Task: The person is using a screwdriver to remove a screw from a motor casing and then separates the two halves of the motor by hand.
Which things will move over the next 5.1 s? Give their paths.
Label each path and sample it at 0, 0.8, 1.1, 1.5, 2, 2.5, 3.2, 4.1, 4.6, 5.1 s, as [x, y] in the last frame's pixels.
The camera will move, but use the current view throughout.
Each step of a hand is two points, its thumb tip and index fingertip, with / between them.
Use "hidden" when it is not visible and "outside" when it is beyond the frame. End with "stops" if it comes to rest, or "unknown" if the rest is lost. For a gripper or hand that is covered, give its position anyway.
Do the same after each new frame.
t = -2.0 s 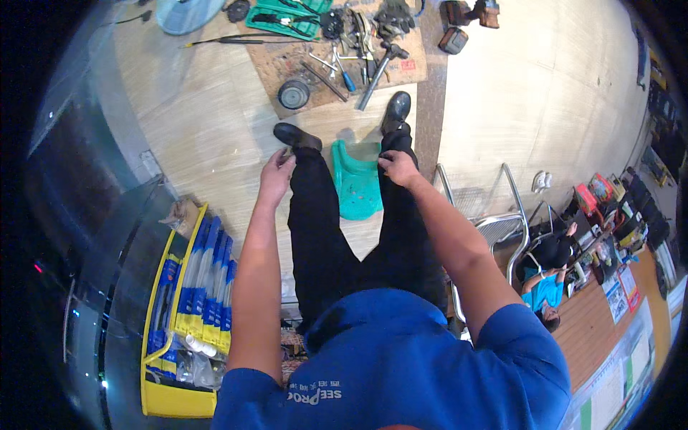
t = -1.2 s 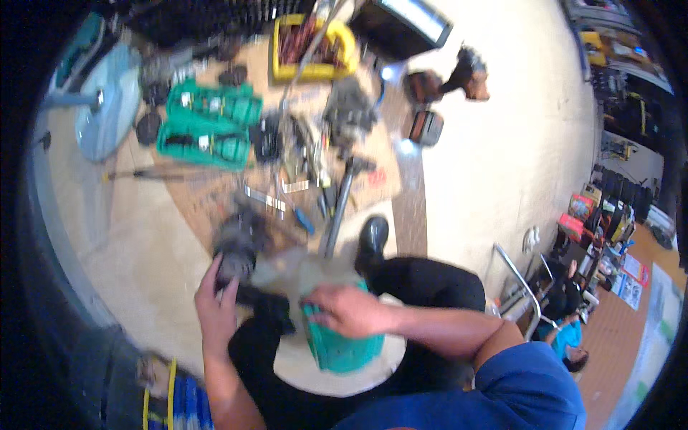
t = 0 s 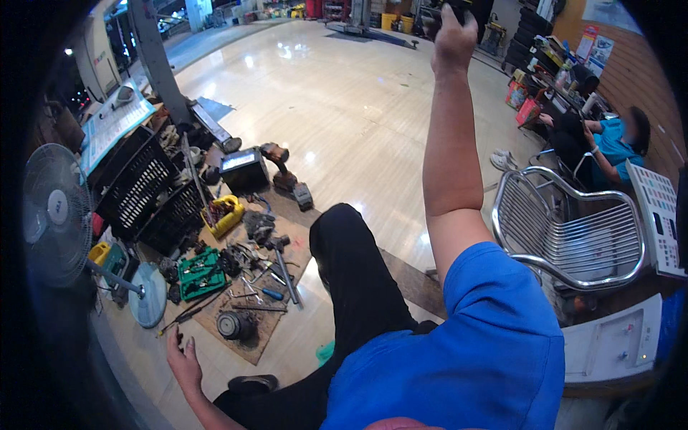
blue-handled screwdriver: [268, 291] [268, 291] [262, 289] [270, 297] [249, 266] [250, 279] [251, 286] stops
left hand: [193, 343]/[177, 326] [212, 339]/[198, 324] [218, 335]/[206, 321] [224, 331]/[213, 317] [248, 339]/[226, 324] [244, 335]/[213, 326] [244, 336]/[217, 321] stops
right hand: [446, 7]/[452, 2] [280, 301]/[281, 296] [277, 296]/[278, 295] [273, 312]/[281, 307] [249, 273]/[254, 268] [254, 277]/[262, 275] [255, 282]/[261, 282] [255, 287]/[259, 288] stops

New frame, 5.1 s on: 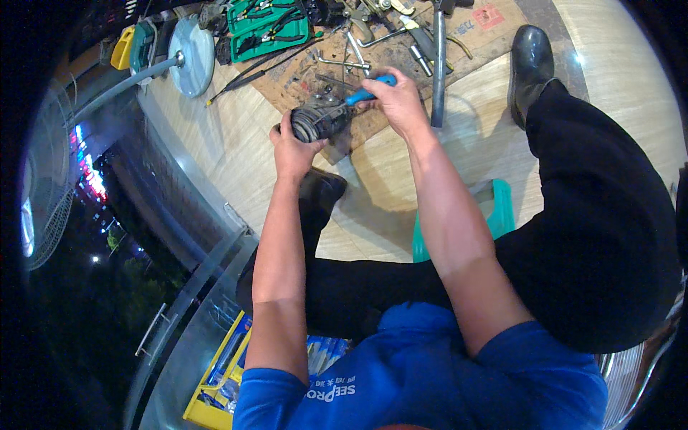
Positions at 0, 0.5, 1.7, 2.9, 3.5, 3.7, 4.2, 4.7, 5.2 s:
blue-handled screwdriver: [358, 97] [356, 94] [356, 89] [365, 73] [358, 95] stops
right hand: [364, 78]/[368, 73] [365, 72]/[372, 74] [366, 64]/[371, 67] [369, 49]/[369, 52] [358, 73]/[360, 74] [360, 73]/[360, 75] [375, 77]/[374, 77] [366, 78]/[366, 77] [361, 77]/[360, 79]

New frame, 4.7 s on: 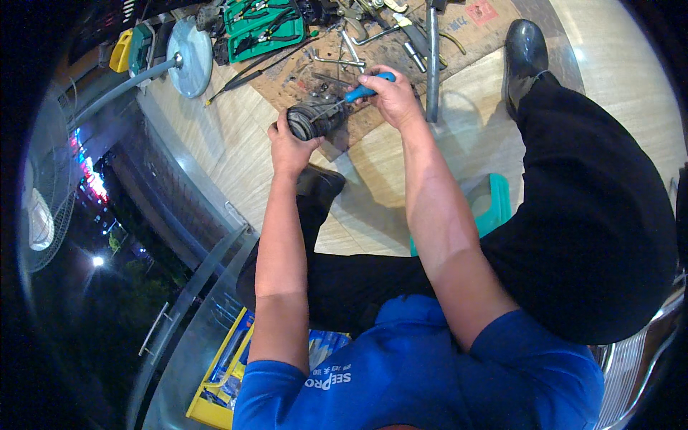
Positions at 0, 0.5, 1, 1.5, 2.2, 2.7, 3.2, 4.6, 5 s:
right hand: [361, 76]/[361, 75] [355, 75]/[355, 76] [364, 77]/[365, 76] [377, 77]/[374, 82] [356, 77]/[355, 78] [380, 73]/[375, 76] [369, 67]/[364, 70] [352, 70]/[354, 74] [359, 68]/[361, 71]

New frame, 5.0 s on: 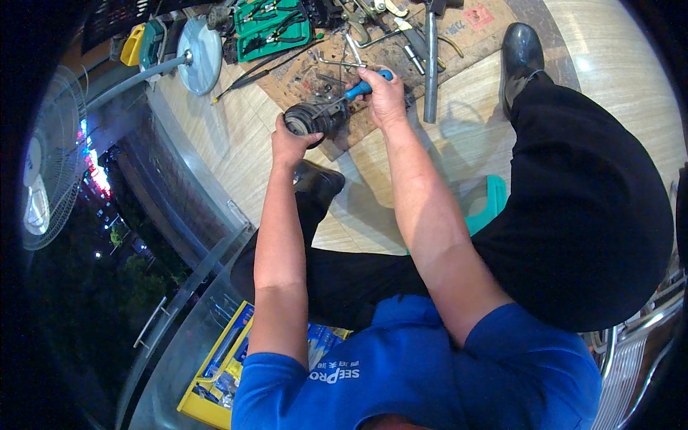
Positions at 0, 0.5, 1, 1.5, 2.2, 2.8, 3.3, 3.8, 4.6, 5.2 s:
blue-handled screwdriver: [355, 91] [355, 94] [357, 98] [363, 106] [348, 99] [370, 99] [363, 98] [362, 88] [327, 67] [298, 249]
grey metal motor with round pulley: [314, 117] [312, 118] [312, 118] [314, 118] [315, 119] [322, 118] [317, 118] [317, 113] [321, 107] [327, 99]
left hand: [319, 135]/[282, 117] [317, 136]/[280, 116] [316, 135]/[282, 117] [319, 135]/[282, 115] [315, 145]/[279, 116] [328, 140]/[292, 114] [326, 139]/[288, 116] [325, 135]/[285, 113] [334, 121]/[292, 113] [334, 112]/[294, 112]
right hand: [360, 68]/[362, 71] [364, 68]/[366, 72] [368, 74]/[368, 76] [379, 85]/[378, 86] [359, 72]/[359, 74] [393, 68]/[386, 76] [385, 70]/[382, 76] [381, 58]/[377, 65] [319, 29]/[328, 37] [287, 265]/[272, 260]

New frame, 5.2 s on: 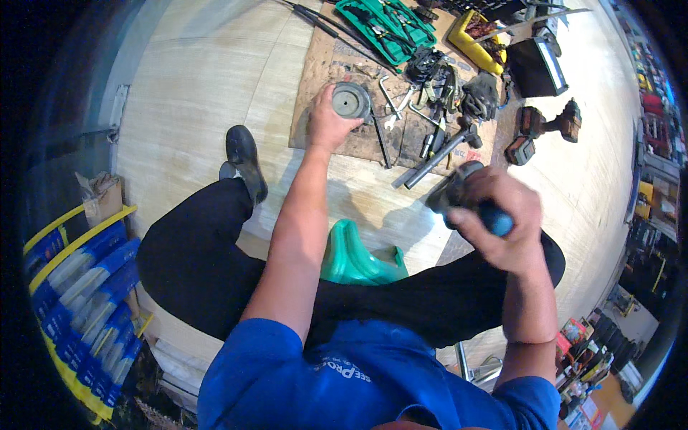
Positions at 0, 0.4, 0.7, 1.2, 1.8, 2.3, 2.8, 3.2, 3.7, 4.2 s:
blue-handled screwdriver: [478, 210] [435, 207] [432, 199] [430, 196] [427, 198] [428, 180] [429, 163] [401, 139] [375, 132] hidden
left hand: [358, 119]/[334, 85] [360, 119]/[331, 87] [363, 124]/[334, 90] [363, 123]/[334, 89] [365, 122]/[332, 90] [361, 124]/[337, 87] [306, 122]/[309, 120] [340, 126]/[323, 110] [368, 125]/[325, 105] [356, 124]/[321, 106]
right hand: [449, 216]/[471, 203] [402, 213]/[417, 193] [399, 203]/[411, 186] [397, 203]/[408, 183] [395, 202]/[405, 184] unknown

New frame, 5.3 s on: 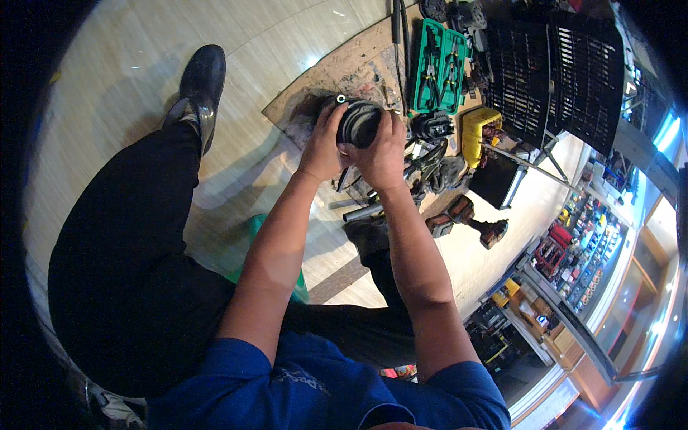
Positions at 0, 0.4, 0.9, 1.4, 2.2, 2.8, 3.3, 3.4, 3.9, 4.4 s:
right hand: [349, 148]/[384, 109] [347, 147]/[384, 108] [348, 147]/[383, 111] [347, 146]/[383, 111] [346, 148]/[388, 110] [346, 145]/[388, 112] [351, 152]/[378, 99] [354, 156]/[365, 101] [361, 156]/[359, 106] [363, 157]/[359, 107]

